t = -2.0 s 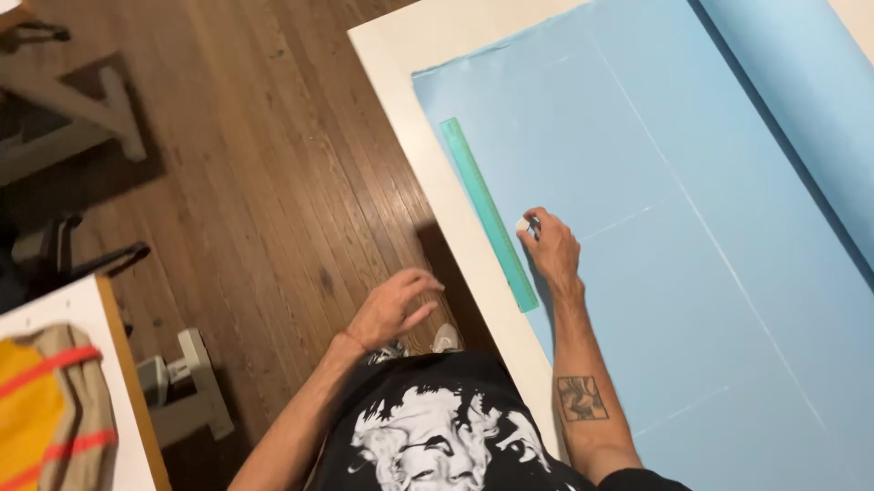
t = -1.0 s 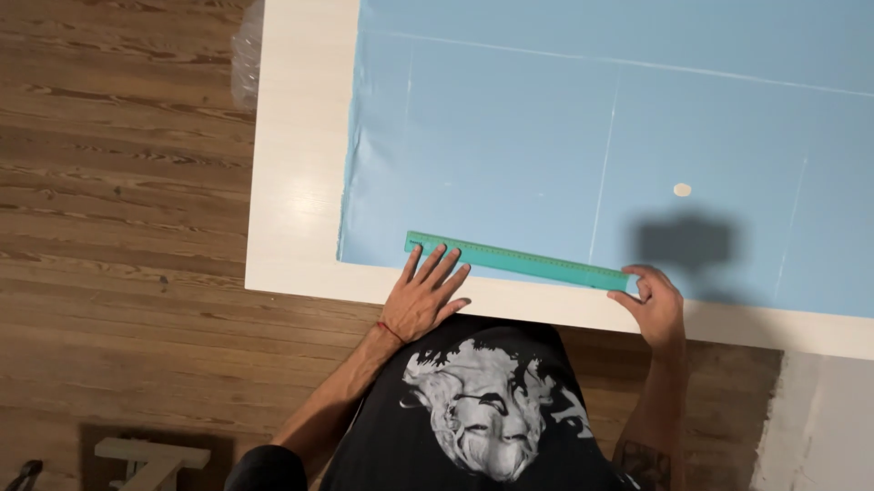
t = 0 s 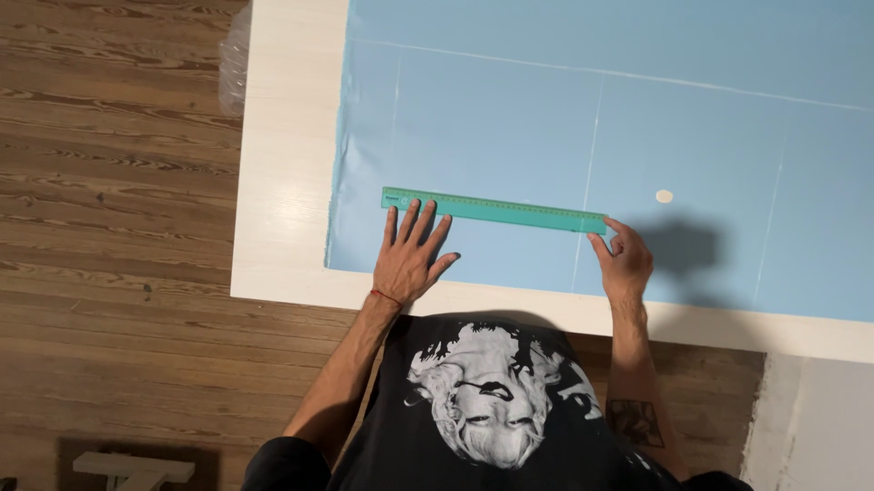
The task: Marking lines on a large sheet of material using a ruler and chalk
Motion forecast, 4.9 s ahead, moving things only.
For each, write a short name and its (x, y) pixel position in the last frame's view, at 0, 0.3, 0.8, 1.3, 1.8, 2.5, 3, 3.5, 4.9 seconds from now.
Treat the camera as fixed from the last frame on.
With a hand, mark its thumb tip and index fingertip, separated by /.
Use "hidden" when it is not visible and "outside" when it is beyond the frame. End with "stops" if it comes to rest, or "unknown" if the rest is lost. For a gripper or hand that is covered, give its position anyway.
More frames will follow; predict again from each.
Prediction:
left hand: (460, 255)/(452, 217) (461, 255)/(452, 217) (460, 254)/(452, 215) (461, 254)/(453, 215) (461, 255)/(452, 215) (461, 260)/(453, 218) (461, 260)/(452, 218) (461, 259)/(454, 218) (469, 276)/(454, 214)
right hand: (590, 235)/(606, 221) (590, 233)/(605, 219) (590, 232)/(604, 218) (590, 234)/(602, 219) (592, 235)/(609, 218) (592, 235)/(615, 217) (594, 235)/(614, 217) (637, 227)/(652, 221) (384, 182)/(382, 179)

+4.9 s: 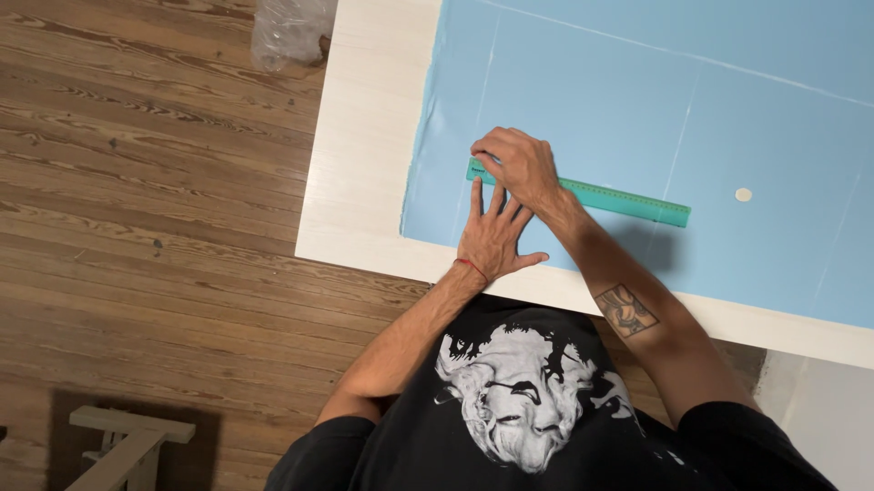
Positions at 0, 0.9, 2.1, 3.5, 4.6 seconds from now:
green plastic ruler: (578, 194) (583, 194) (571, 191) (577, 194) (561, 239)
left hand: (548, 260)/(540, 194) (550, 258)/(538, 196) (548, 262)/(536, 196) (547, 265)/(537, 197) (522, 245)/(529, 232)
right hand: (476, 154)/(473, 150) (484, 158)/(485, 160) (569, 179)/(570, 183) (662, 201)/(663, 208) (589, 269)/(584, 260)

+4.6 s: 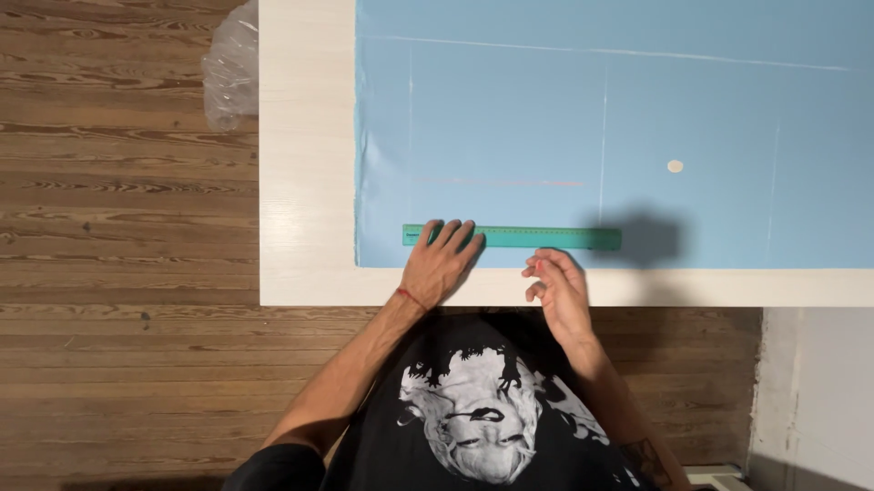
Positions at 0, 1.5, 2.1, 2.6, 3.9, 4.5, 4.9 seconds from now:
green plastic ruler: (512, 237) (715, 346) (690, 270) (604, 236) (745, 254) (758, 258) (764, 256)
white tailor's chalk: (675, 166) (675, 166) (675, 166) (675, 166) (740, 323) (717, 329) (719, 324)
red tailor's chalk: (537, 265) hidden hidden (744, 141) (795, 141) stops
left hand: (478, 250)/(481, 237) (680, 348)/(679, 342) (634, 260)/(655, 251) (547, 249)/(564, 230) (735, 251)/(749, 255) (730, 269)/(758, 235) (736, 268)/(767, 231)
right hand: (544, 260)/(538, 253) (782, 359)/(768, 342) (822, 282)/(776, 274) (769, 145)/(765, 130) (739, 317)/(731, 325) (721, 323)/(713, 330) (723, 318)/(719, 325)

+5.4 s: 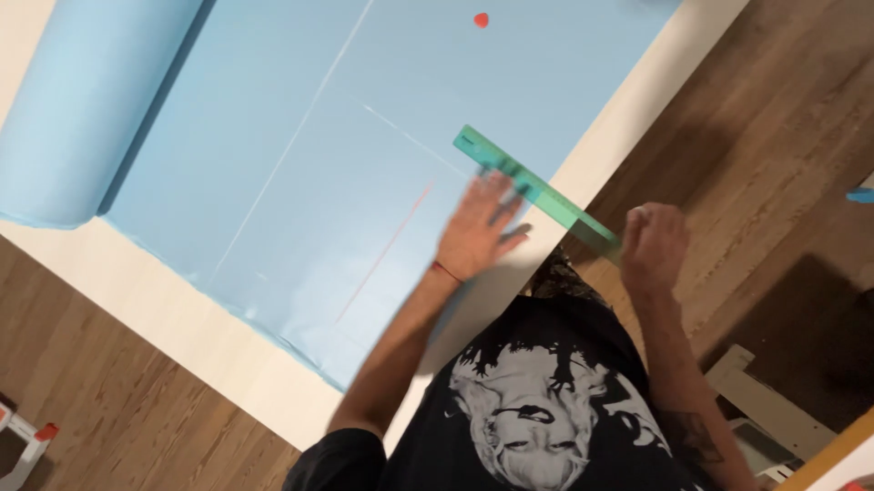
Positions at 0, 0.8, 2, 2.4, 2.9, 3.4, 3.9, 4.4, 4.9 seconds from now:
green plastic ruler: (539, 192) (539, 192) (542, 197) (546, 195) (541, 191) (526, 193) (519, 187) (526, 187) (528, 185)
white tailor's chalk: (638, 213) (638, 201) (641, 214) (641, 174) (490, 118) (480, 105) (473, 98) (474, 92) (470, 108)
left hand: (541, 226)/(535, 188) (597, 334)/(578, 325) (518, 218)/(506, 168) (522, 217)/(508, 167) (525, 218)/(508, 165) (540, 199)/(504, 166) (535, 193)/(505, 164) (541, 194)/(500, 173) (540, 193)/(502, 163)
right hand: (634, 212)/(642, 210) (635, 199)/(643, 198) (638, 211)/(641, 209) (641, 174)/(644, 165) (487, 122)/(486, 111) (481, 105)/(472, 103) (472, 99)/(466, 100) (474, 92)/(471, 94) (471, 108)/(465, 106)

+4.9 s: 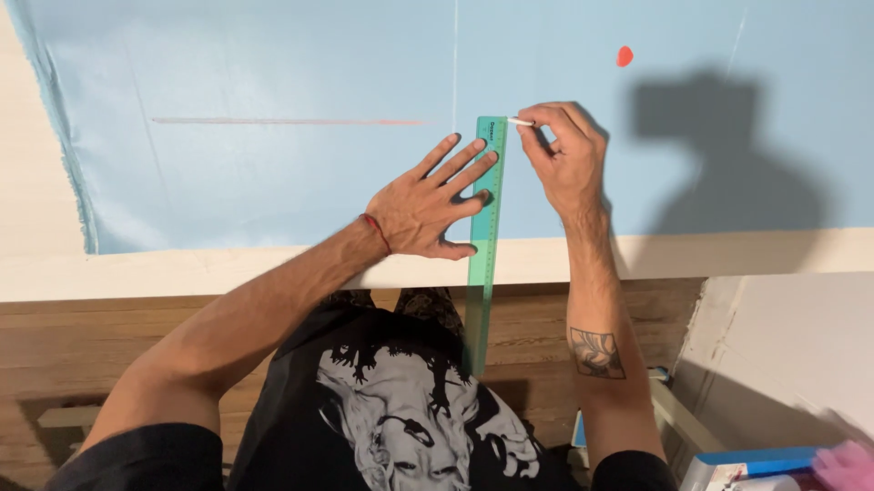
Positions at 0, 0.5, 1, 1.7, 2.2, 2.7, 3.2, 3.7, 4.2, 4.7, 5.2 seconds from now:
green plastic ruler: (483, 247) (482, 245) (481, 243) (483, 246) (482, 251) (482, 290) (584, 240) (517, 258) stops
white tailor's chalk: (520, 121) (513, 124) (512, 119) (512, 122) (516, 125) (561, 238) (593, 318) (545, 319) (623, 283) (610, 153) (550, 131)
left hand: (479, 253)/(484, 197) (477, 249)/(481, 196) (479, 251)/(481, 198) (477, 249)/(481, 198) (479, 255)/(484, 198) (481, 290)/(483, 237) (583, 264)/(602, 203) (515, 278)/(523, 199) (514, 280)/(521, 199) (512, 274)/(521, 195) (514, 272)/(516, 200)
right hand: (521, 123)/(522, 116) (520, 123)/(515, 119) (518, 124)/(514, 119) (519, 124)/(517, 123) (522, 127)/(519, 124) (512, 334)/(515, 329) (588, 312)/(594, 306) (545, 324)/(545, 314) (625, 284)/(622, 277) (608, 156)/(606, 148) (551, 130)/(546, 131)

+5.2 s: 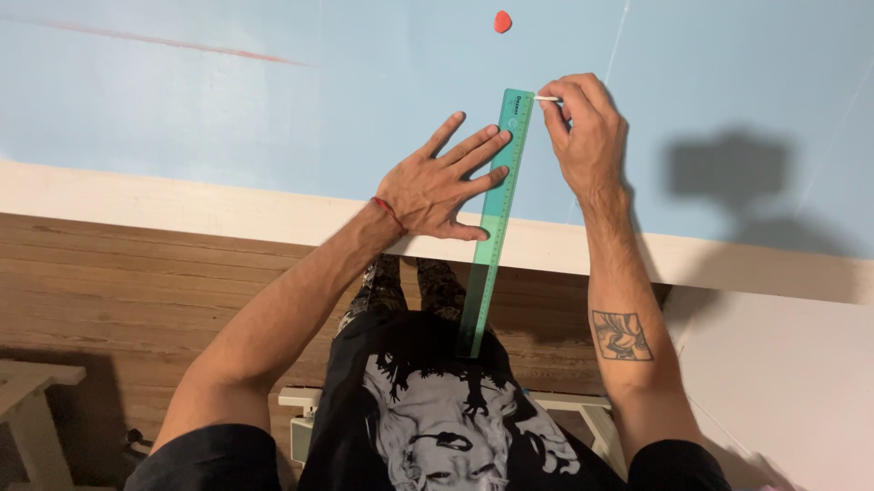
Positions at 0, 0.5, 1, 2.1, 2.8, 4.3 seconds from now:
green plastic ruler: (494, 224) (494, 222) (492, 229) (493, 241) (516, 218) (614, 250)
white tailor's chalk: (548, 98) (538, 95) (542, 97) hidden (525, 303) (686, 284)
left hand: (493, 243)/(504, 169) (495, 246)/(493, 176) (494, 246)/(498, 177) (494, 254)/(499, 181) (507, 254)/(518, 184) (616, 255)/(642, 186)
right hand: (549, 99)/(544, 97) (545, 89)/(542, 92) (545, 95)/(545, 95) (541, 240)/(546, 235) (524, 301)/(528, 294) (689, 286)/(686, 279)

